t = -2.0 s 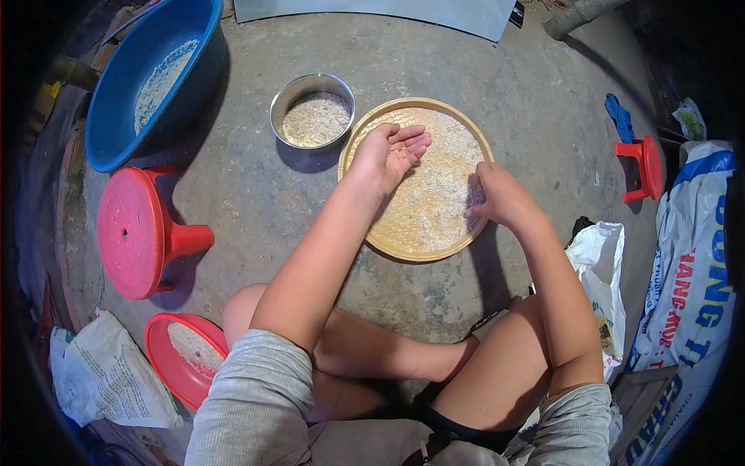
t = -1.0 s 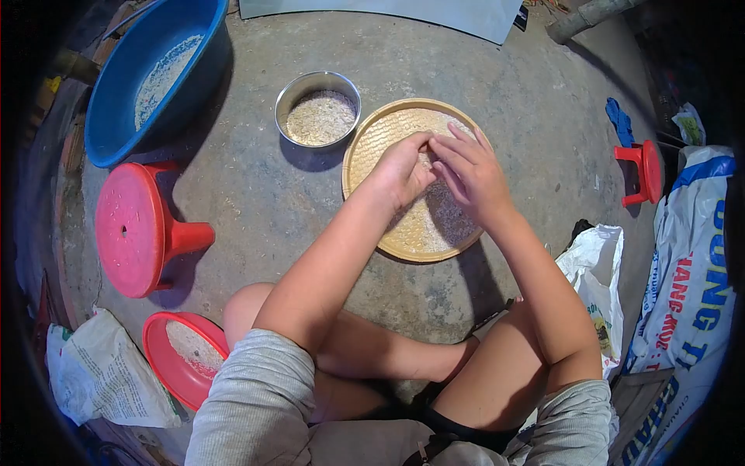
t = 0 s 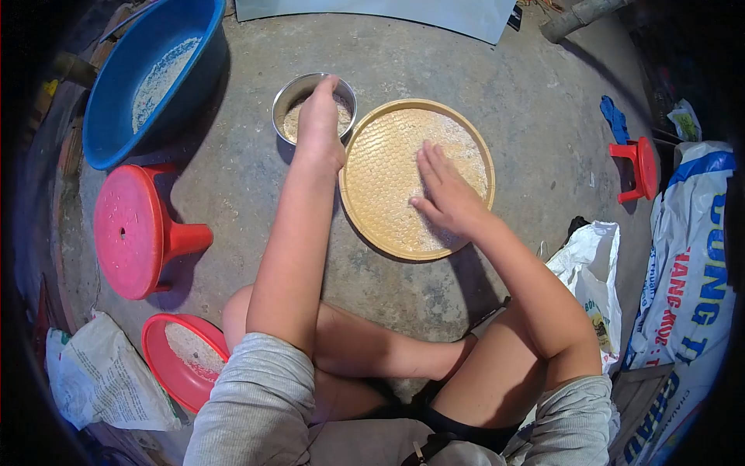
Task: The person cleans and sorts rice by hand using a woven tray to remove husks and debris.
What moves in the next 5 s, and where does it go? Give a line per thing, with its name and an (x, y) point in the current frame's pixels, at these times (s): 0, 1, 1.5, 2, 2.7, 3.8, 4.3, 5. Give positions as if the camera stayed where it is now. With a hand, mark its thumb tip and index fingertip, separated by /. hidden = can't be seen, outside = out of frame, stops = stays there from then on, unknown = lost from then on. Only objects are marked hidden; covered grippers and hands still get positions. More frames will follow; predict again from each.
handful of rice grains: (365, 119) (440, 159) (412, 163) (410, 160) (406, 156) hidden hidden hidden
left hand: (331, 75)/(336, 81) (412, 141)/(430, 145) (408, 140)/(429, 145) (403, 140)/(427, 144) (400, 135)/(424, 139) (493, 166)/(495, 149) (423, 127)/(448, 122) (334, 86)/(322, 56)
right hand: (415, 199)/(424, 152) (449, 165)/(448, 156) (467, 169)/(449, 133) (462, 164)/(459, 157) (452, 168)/(452, 156) (470, 139)/(439, 133) (425, 162)/(416, 125) (438, 171)/(448, 134)

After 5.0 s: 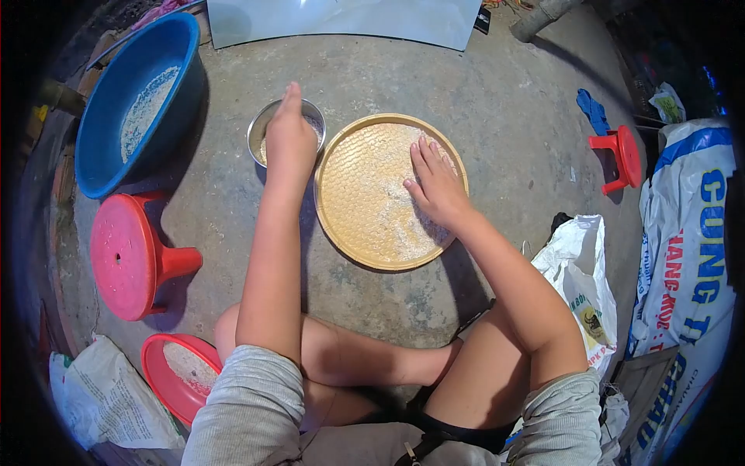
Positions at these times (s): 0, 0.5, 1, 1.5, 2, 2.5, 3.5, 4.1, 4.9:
handful of rice grains: hidden hidden (386, 174) (366, 162) (376, 171) (372, 169) (354, 153) (387, 173) (369, 159)
left hand: (301, 110)/(289, 82) (382, 130)/(382, 107) (383, 146)/(403, 148) (355, 137)/(379, 136) (369, 148)/(391, 148) (363, 146)/(384, 144) (351, 132)/(370, 132) (386, 148)/(403, 154) (363, 136)/(380, 137)
right hand: (409, 182)/(417, 145) (414, 187)/(404, 176) (406, 176)/(401, 166) (412, 181)/(404, 163) (413, 178)/(412, 171) (407, 175)/(415, 163) (421, 165)/(429, 155) (414, 173)/(416, 167) (403, 201)/(400, 194)

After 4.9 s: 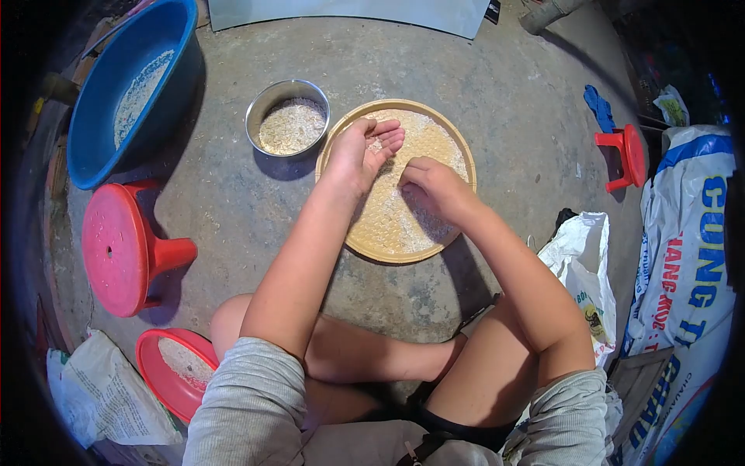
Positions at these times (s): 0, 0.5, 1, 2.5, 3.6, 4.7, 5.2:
handful of rice grains: (375, 146) (394, 155) (388, 157) (397, 158) hidden (482, 184) (456, 201)
left hand: (369, 122)/(388, 123) (392, 132)/(413, 135) (387, 134)/(408, 139) (398, 136)/(416, 144) (319, 109)/(302, 83) (443, 194)/(447, 174) (435, 190)/(442, 183)
right hand: (409, 191)/(407, 183) (423, 161)/(431, 145) (432, 170)/(437, 162) (438, 217)/(443, 197) (461, 179)/(458, 165) (488, 153)/(474, 149) (459, 173)/(440, 178)

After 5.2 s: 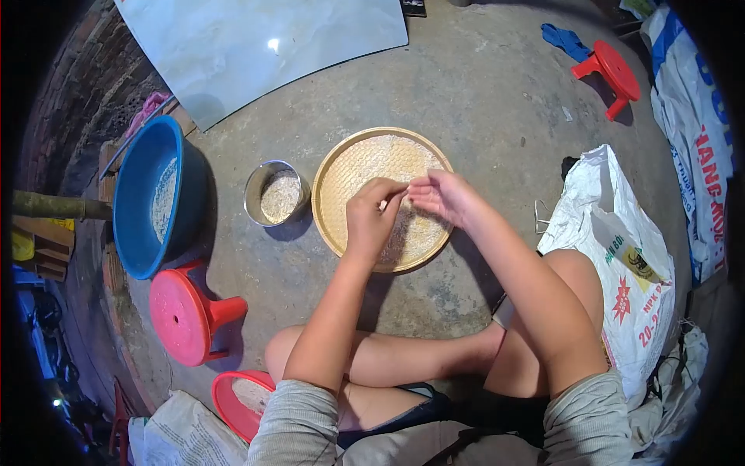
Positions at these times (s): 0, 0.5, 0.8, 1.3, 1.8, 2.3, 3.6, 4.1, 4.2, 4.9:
handful of rice grains: (435, 198) (455, 173) (451, 178) (436, 200) (436, 190) (423, 213) (428, 195) (437, 183) (432, 189) (338, 190)
left hand: (402, 198)/(405, 189) (437, 229)/(444, 217) (424, 234)/(426, 229) (399, 198)/(397, 190) (404, 221)/(406, 213) (407, 207)/(410, 196) (397, 194)/(387, 184) (403, 229)/(405, 223) (397, 221)/(400, 215) (360, 186)/(386, 170)
right hand: (428, 172)/(414, 184) (458, 151)/(442, 152) (455, 156)/(437, 159) (430, 173)/(426, 180) (436, 168)/(422, 173) (405, 190)/(395, 195) (424, 168)/(414, 177) (440, 160)/(424, 166) (434, 164)/(418, 172) (366, 199)/(358, 185)

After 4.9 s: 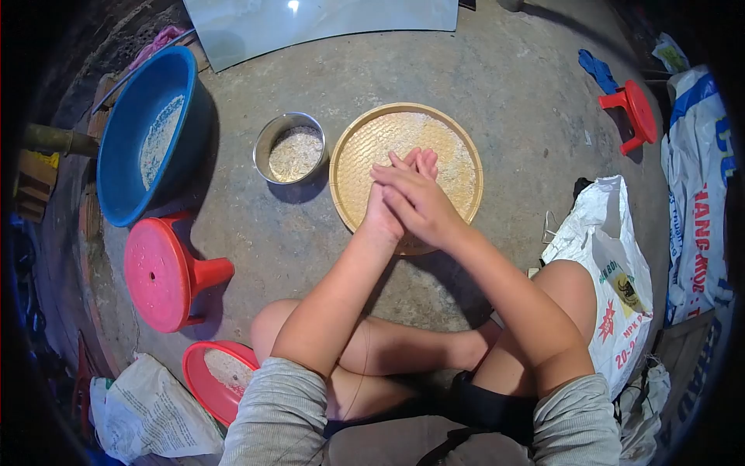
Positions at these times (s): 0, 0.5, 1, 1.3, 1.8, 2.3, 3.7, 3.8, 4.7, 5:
handful of rice grains: (366, 159) (289, 148) (417, 176) (405, 187) (375, 176) (390, 184) (378, 172) (381, 174) (374, 168) (386, 175)
left hand: (392, 159)/(421, 148) (280, 130)/(293, 124) (361, 130)/(379, 129) (408, 150)/(433, 154) (369, 149)/(390, 149) (389, 154)/(413, 153) (372, 153)/(393, 151) (376, 154)/(396, 153) (368, 149)/(389, 145) (381, 155)/(400, 154)
right hand: (404, 173)/(394, 157) (421, 183)/(418, 168) (419, 173)/(420, 170) (426, 186)/(419, 169) (421, 201)/(410, 185) (403, 185)/(402, 169) (418, 222)/(414, 214) (419, 206)/(421, 201) (410, 226)/(407, 219) (422, 184)/(425, 180)

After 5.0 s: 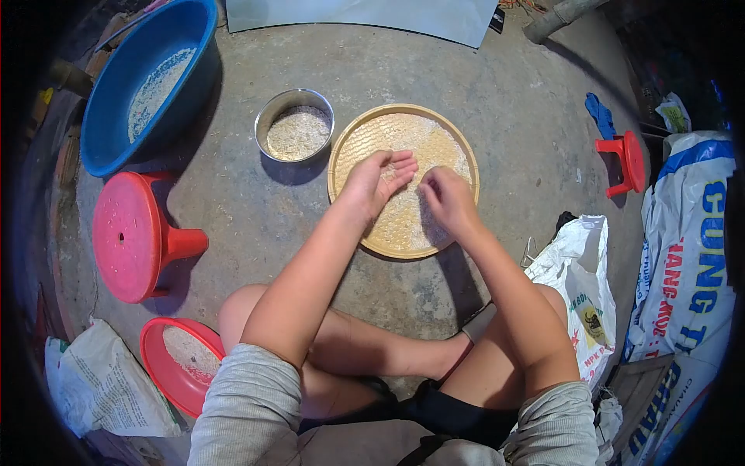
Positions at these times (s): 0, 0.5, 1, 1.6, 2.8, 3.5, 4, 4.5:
handful of rice grains: (388, 174) (380, 157) (304, 128) (425, 169) (390, 171) (388, 174) (377, 163) (396, 175)
left hand: (387, 152)/(406, 155) (384, 134)/(398, 137) (293, 101)/(294, 104) (399, 156)/(415, 157) (387, 147)/(410, 148) (384, 152)/(403, 153) (376, 144)/(397, 142) (395, 153)/(417, 154)
right hand: (422, 189)/(427, 186) (427, 178)/(433, 153) (408, 206)/(414, 176) (426, 173)/(430, 168) (423, 177)/(427, 153) (430, 171)/(433, 166) (422, 193)/(423, 184) (423, 172)/(425, 154)

